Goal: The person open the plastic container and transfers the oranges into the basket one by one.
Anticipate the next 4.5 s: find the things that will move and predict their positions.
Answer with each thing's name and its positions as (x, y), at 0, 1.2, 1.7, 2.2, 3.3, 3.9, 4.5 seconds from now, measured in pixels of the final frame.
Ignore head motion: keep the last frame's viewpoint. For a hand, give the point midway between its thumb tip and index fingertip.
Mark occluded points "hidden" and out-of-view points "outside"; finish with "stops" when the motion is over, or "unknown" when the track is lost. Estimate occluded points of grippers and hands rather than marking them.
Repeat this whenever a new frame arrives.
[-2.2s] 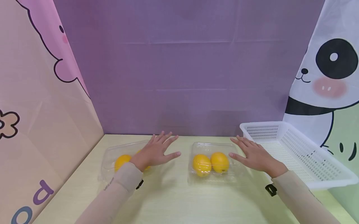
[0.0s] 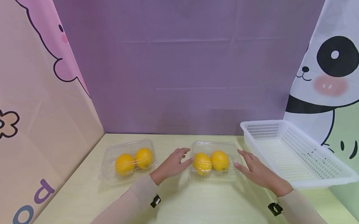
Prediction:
right hand: (230, 155) (232, 163) (232, 167) (233, 168) stops

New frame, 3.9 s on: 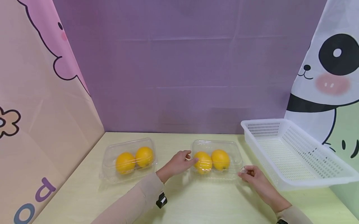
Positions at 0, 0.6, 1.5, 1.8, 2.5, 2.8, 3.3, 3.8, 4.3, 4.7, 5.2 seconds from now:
left hand: (189, 155) (189, 155) (189, 155) (189, 155) (189, 155) (189, 155) (189, 159) (190, 164) (191, 166) stops

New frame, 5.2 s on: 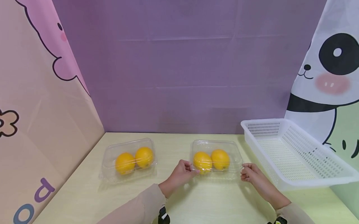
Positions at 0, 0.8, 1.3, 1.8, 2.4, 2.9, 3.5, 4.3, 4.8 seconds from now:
left hand: (190, 168) (190, 168) (190, 167) (189, 164) (191, 160) (192, 160) (193, 159) (194, 152) (194, 142)

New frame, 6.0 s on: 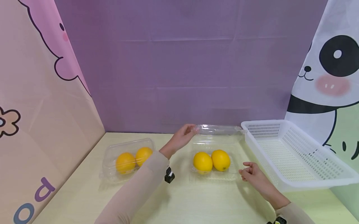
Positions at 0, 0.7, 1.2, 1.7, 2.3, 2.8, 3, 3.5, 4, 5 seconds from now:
left hand: (192, 127) (191, 122) (190, 123) (189, 124) (188, 127) (189, 128) (189, 129) (189, 132) (188, 137) (187, 148)

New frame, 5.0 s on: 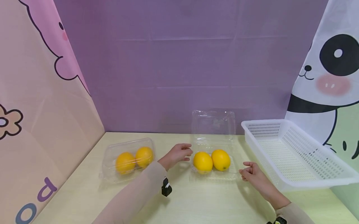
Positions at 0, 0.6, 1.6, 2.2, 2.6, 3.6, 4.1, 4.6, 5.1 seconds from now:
right hand: (235, 166) (235, 165) (233, 157) (228, 152) (225, 149) (219, 148) (216, 151) (213, 154) (212, 157)

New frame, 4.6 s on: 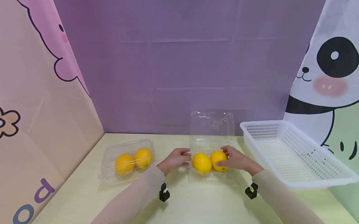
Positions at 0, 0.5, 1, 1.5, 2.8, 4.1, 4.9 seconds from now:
orange: (219, 161) (219, 161) (219, 160) (219, 160) (221, 152) (227, 140) (235, 133)
right hand: (213, 155) (211, 157) (211, 159) (211, 158) (213, 151) (219, 140) (227, 133)

